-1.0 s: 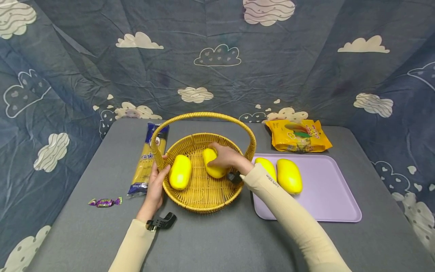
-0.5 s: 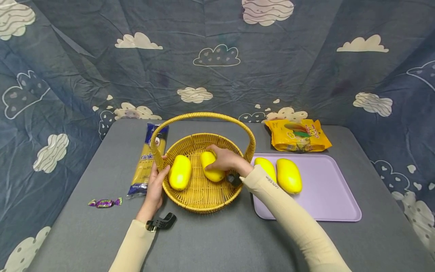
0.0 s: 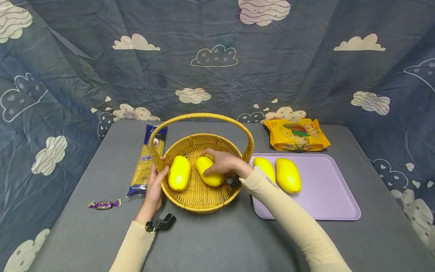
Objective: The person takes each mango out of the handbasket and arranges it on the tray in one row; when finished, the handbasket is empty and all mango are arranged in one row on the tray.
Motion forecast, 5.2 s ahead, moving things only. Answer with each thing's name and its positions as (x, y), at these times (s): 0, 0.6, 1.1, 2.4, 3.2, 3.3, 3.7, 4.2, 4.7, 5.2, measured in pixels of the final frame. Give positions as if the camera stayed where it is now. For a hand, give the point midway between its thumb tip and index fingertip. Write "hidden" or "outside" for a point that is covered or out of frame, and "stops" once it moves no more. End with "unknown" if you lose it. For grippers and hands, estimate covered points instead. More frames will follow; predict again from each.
yellow mango: (209, 171) (204, 171) (198, 168) (226, 169) (276, 166) (281, 164) (301, 158) (316, 158) (316, 167) (316, 173)
right hand: (209, 165) (205, 164) (202, 160) (237, 167) (288, 163) (294, 162) (312, 155) (327, 156) (329, 161) (326, 165)

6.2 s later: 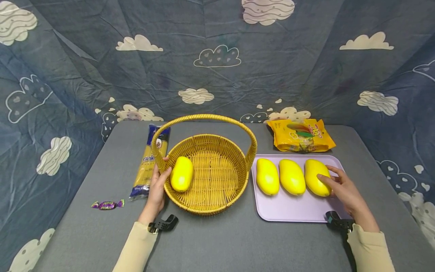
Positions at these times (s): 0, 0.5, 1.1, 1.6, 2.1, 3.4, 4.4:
right hand: (329, 171) (330, 172) (330, 173) (334, 175) (342, 168) (275, 169) (208, 166)

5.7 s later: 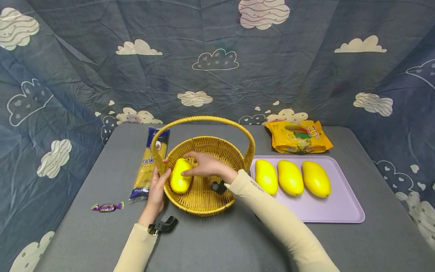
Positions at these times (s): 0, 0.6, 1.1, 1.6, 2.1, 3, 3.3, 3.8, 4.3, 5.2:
yellow mango: (181, 175) (180, 176) (180, 179) (181, 180) (185, 181) (194, 177) (196, 174) (198, 172) (202, 174) (239, 188)
right hand: (190, 164) (189, 167) (186, 168) (186, 171) (188, 173) (196, 169) (197, 166) (202, 161) (208, 165) (248, 184)

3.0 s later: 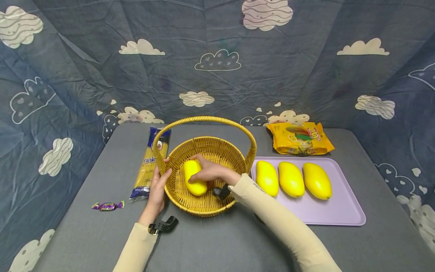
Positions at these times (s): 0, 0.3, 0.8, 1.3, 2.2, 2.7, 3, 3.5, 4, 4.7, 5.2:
yellow mango: (195, 178) (197, 174) (199, 172) (203, 174) (240, 188) (278, 182) (304, 177) (335, 173) (348, 174) (345, 180) (342, 181)
right hand: (197, 169) (198, 166) (203, 162) (209, 165) (250, 185) (289, 179) (313, 174) (346, 170) (360, 171) (358, 176) (356, 177)

